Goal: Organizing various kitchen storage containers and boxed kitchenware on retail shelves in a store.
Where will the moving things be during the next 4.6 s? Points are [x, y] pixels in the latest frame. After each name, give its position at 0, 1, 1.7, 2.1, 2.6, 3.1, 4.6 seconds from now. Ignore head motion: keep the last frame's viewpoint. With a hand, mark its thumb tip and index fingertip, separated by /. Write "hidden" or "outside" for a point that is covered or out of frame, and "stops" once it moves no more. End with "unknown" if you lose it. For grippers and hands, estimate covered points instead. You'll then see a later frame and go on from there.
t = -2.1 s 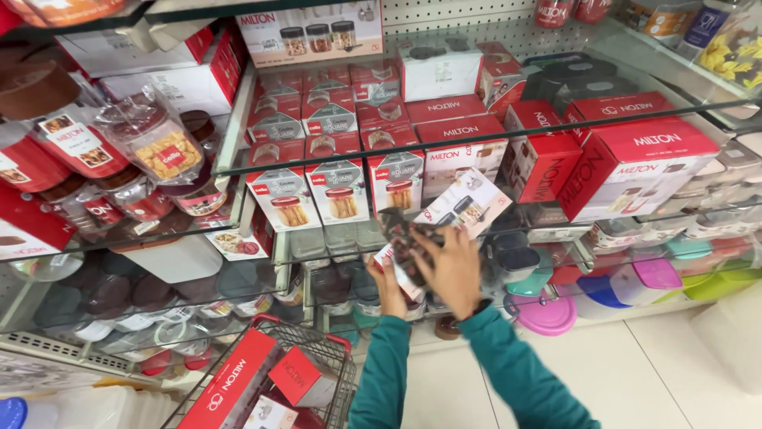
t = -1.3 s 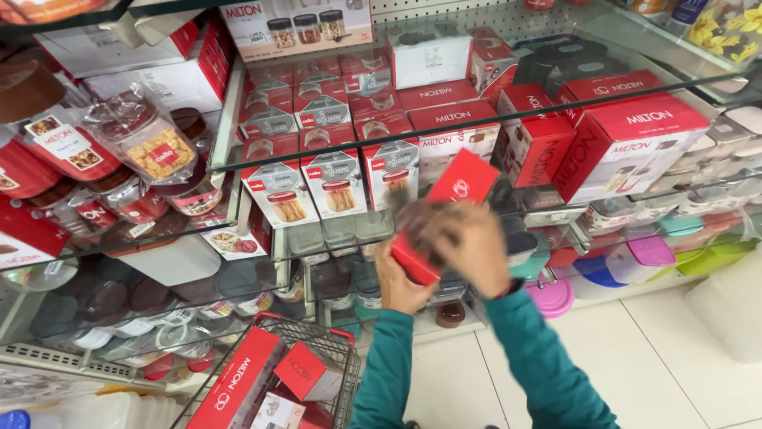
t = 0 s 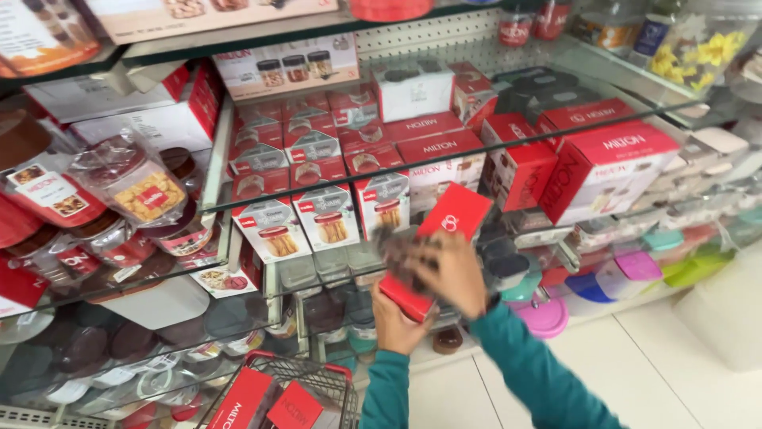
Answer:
red and white Milton jar-set box: [436, 248] [438, 257] [455, 261] [457, 245] [427, 281] [439, 280] [508, 262]
dark patterned cleaning cloth: [402, 254] [452, 217] [448, 254] [433, 304] [463, 216] [457, 207] [501, 214]
left hand: [437, 310]/[382, 275] [406, 307]/[402, 295] [464, 328]/[398, 305] [465, 327]/[403, 300] [438, 344]/[407, 323] [442, 341]/[392, 321] [524, 286]/[399, 272]
right hand: [409, 265]/[408, 249] [454, 230]/[456, 212] [452, 259]/[446, 250] [441, 309]/[433, 294] [465, 204]/[460, 207] [448, 189]/[439, 188] [502, 245]/[498, 215]

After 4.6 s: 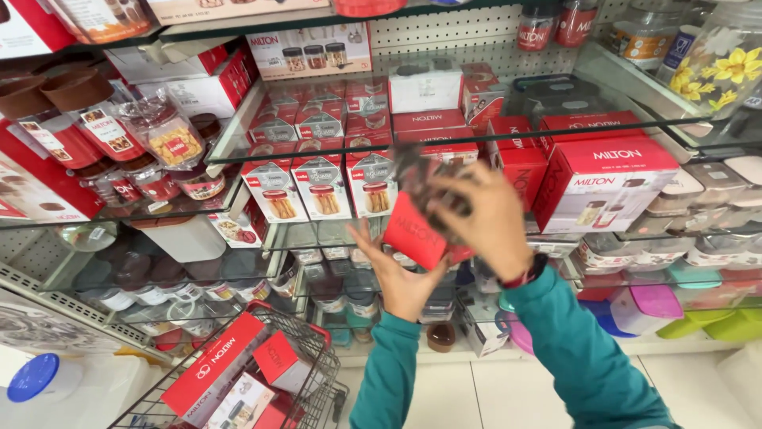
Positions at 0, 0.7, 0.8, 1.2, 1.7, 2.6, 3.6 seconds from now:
red and white Milton jar-set box: [426, 226] [353, 260] [348, 238] [359, 143] [351, 96] [328, 68] [316, 57]
dark patterned cleaning cloth: [429, 185] [456, 204] stops
left hand: [449, 256]/[344, 226] [280, 302]/[289, 291] [267, 285]/[289, 272] [251, 198]/[270, 175] [287, 129]/[246, 100] [247, 91]/[237, 41] [231, 138]/[209, 110]
right hand: [433, 215]/[431, 188] [434, 210]/[443, 196] [427, 209]/[439, 192] [404, 163]/[447, 115] [387, 118]/[405, 79] [359, 75]/[359, 48] [269, 125]/[266, 103]

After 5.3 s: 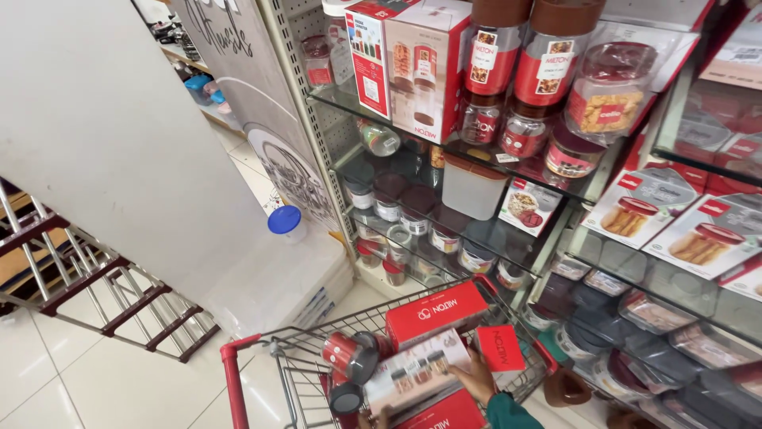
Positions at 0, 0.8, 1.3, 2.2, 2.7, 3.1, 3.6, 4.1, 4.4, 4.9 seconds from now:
red and white Milton jar-set box: [417, 373] [566, 388] outside outside outside outside outside outside outside outside
left hand: [391, 405]/[364, 405] [452, 412]/[444, 388] outside [667, 318]/[672, 319] [738, 358]/[722, 353] [695, 345]/[685, 348] [676, 332]/[668, 339] outside [725, 369]/[698, 343] [709, 367]/[687, 341]
right hand: [448, 366]/[460, 350] [667, 403]/[684, 361] outside outside outside outside outside outside outside outside

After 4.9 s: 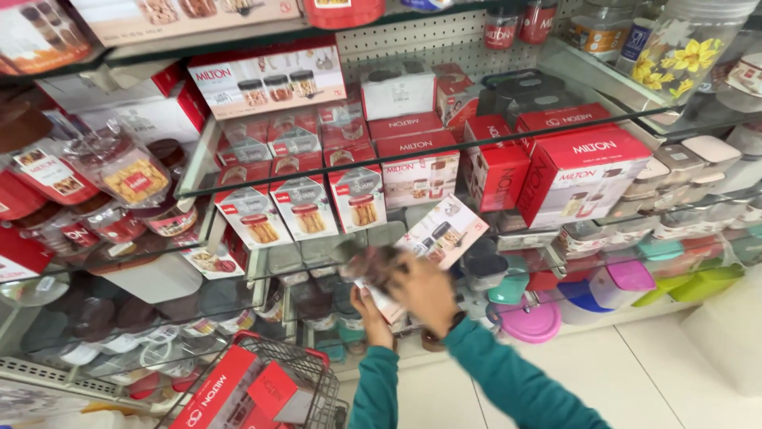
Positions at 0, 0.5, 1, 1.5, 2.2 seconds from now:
dark patterned cleaning cloth: [371, 265] [460, 192] [444, 197] [433, 201] [388, 257]
red and white Milton jar-set box: [423, 256] [421, 260] [413, 267] [411, 265] [414, 242]
left hand: [360, 294]/[354, 282] [423, 309]/[378, 269] [378, 295]/[370, 292] [370, 285]/[369, 285] [390, 282]/[359, 279]
right hand: [392, 287]/[391, 272] [465, 209]/[475, 204] [446, 217]/[452, 214] [438, 218]/[447, 207] [404, 273]/[406, 262]

